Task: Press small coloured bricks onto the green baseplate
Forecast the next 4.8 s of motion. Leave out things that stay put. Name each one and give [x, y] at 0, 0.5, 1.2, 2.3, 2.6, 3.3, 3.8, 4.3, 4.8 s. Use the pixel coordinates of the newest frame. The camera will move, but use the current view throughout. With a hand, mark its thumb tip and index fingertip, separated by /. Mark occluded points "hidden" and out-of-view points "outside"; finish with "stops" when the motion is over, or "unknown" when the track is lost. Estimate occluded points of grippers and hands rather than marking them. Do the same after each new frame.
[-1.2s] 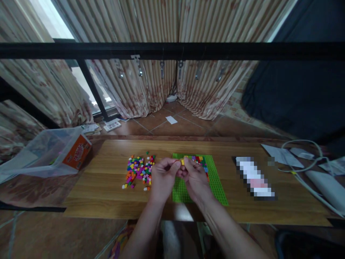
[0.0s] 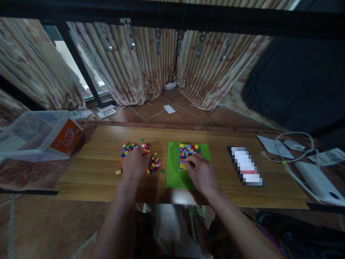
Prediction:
small pink brick: hidden hidden hidden hidden hidden [152, 156] [190, 163] stops
left hand: [149, 155]/[147, 157] [146, 155]/[146, 156] [144, 151]/[144, 154] [131, 167]/[134, 165] [133, 166]/[135, 164] [155, 155]/[156, 157] [192, 162]/[191, 161] [182, 156]/[183, 159] [176, 158]/[178, 162]
right hand: [187, 161]/[185, 165] [184, 161]/[184, 164] [187, 158]/[186, 162] [187, 158]/[187, 159] [186, 158]/[186, 160] [190, 155]/[187, 157] [190, 169]/[187, 162] [196, 162]/[194, 163] [193, 162]/[192, 163]

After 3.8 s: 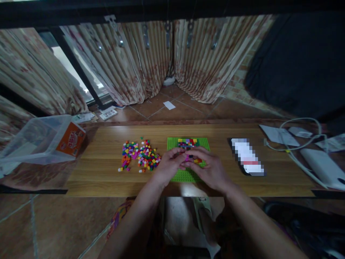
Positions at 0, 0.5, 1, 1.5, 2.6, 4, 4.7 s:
small magenta brick: hidden hidden hidden hidden hidden [156, 155] [190, 156]
left hand: [189, 155]/[189, 154] [179, 150]/[181, 153] [175, 153]/[177, 157] [178, 154]/[180, 156] [141, 151]/[143, 154] [156, 156]/[158, 156] [175, 152]/[177, 154]
right hand: [187, 163]/[184, 156] [193, 155]/[192, 157] [191, 155]/[190, 157] [190, 154]/[188, 157] [191, 157]/[187, 153] [189, 156]/[184, 154] [192, 158]/[191, 157]

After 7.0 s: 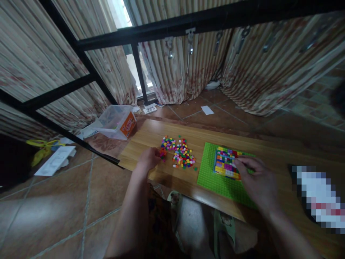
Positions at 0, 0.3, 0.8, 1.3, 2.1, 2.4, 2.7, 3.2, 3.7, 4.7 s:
small magenta brick: hidden hidden hidden [184, 150] [234, 177] [231, 170] [221, 165] [218, 164] [220, 162] hidden
left hand: [161, 160]/[160, 159] [164, 158]/[164, 157] [164, 155]/[165, 155] [188, 155]/[188, 158] [230, 172]/[226, 174] [213, 160]/[211, 164] [216, 162]/[213, 168] [220, 163]/[216, 168] [216, 160]/[212, 167] [164, 154]/[167, 149]
right hand: [237, 161]/[235, 162] [236, 162]/[234, 163] [236, 162]/[234, 164] [235, 163]/[230, 161] [239, 178]/[236, 181] [236, 171]/[232, 172] [225, 167]/[222, 166] [223, 165]/[220, 168] [238, 164]/[232, 164] [236, 161]/[234, 163]

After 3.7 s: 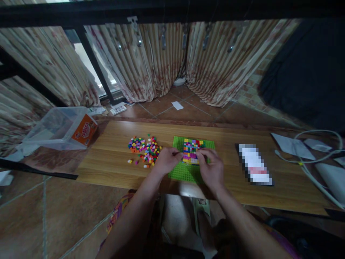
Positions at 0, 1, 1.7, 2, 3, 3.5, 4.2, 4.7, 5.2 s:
small green brick: hidden hidden hidden hidden hidden hidden hidden [172, 152] [165, 156]
left hand: [182, 154]/[180, 161] [133, 158]/[136, 153] [126, 142]/[129, 140] [130, 147]/[135, 138] [145, 151]/[147, 149] [145, 151]/[147, 153] [163, 152]/[161, 152] [175, 155]/[172, 154] [164, 157]/[164, 154]
right hand: [199, 154]/[195, 155] [197, 152]/[197, 153] [194, 153]/[194, 155] [193, 154]/[193, 155] [191, 155]/[191, 156] [191, 155]/[190, 156] [177, 153]/[177, 151] [173, 153]/[173, 157] [166, 157]/[166, 160]

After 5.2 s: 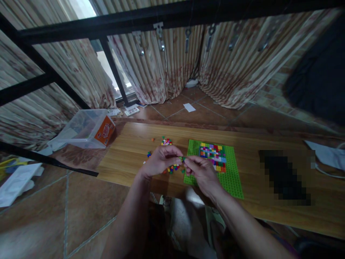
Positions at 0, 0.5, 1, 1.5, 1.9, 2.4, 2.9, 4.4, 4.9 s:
small green brick: [183, 159] [183, 154] [202, 160] [207, 162] [205, 163] [202, 164] hidden hidden hidden
left hand: [183, 161]/[182, 158] [184, 156]/[182, 153] [206, 162]/[201, 164] [210, 164]/[207, 166] [207, 161]/[202, 169] [199, 160]/[197, 164] [201, 163]/[200, 166] [149, 133]/[151, 136] [153, 134]/[153, 138]
right hand: [184, 160]/[183, 163] [183, 164]/[178, 163] [202, 166]/[199, 164] [210, 164]/[206, 162] [209, 167]/[204, 163] [206, 166]/[202, 165] [205, 164]/[204, 167] [182, 172]/[180, 173] [180, 172]/[180, 174]

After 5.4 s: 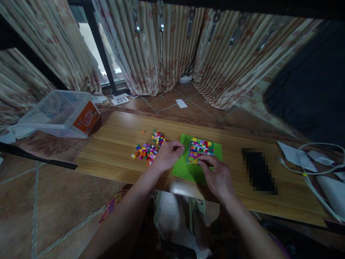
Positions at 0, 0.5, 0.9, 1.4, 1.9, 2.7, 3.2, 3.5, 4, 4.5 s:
small red-orange brick: hidden hidden hidden hidden hidden hidden hidden [141, 157] [161, 153] [199, 155]
left hand: [184, 150]/[185, 152] [193, 155]/[192, 157] [196, 158]/[191, 157] [195, 153]/[190, 155] [139, 120]/[141, 125] [119, 123]/[120, 127] [112, 125]/[114, 125] [114, 125]/[116, 125] [125, 125]/[126, 125] [186, 152]/[188, 151]
right hand: [199, 161]/[197, 160] [197, 159]/[196, 160] [198, 159]/[197, 163] [202, 158]/[202, 162] [176, 165]/[173, 167] [155, 161]/[153, 158] [142, 157]/[139, 154] [142, 158]/[141, 156] [161, 156]/[160, 154] [200, 158]/[199, 156]

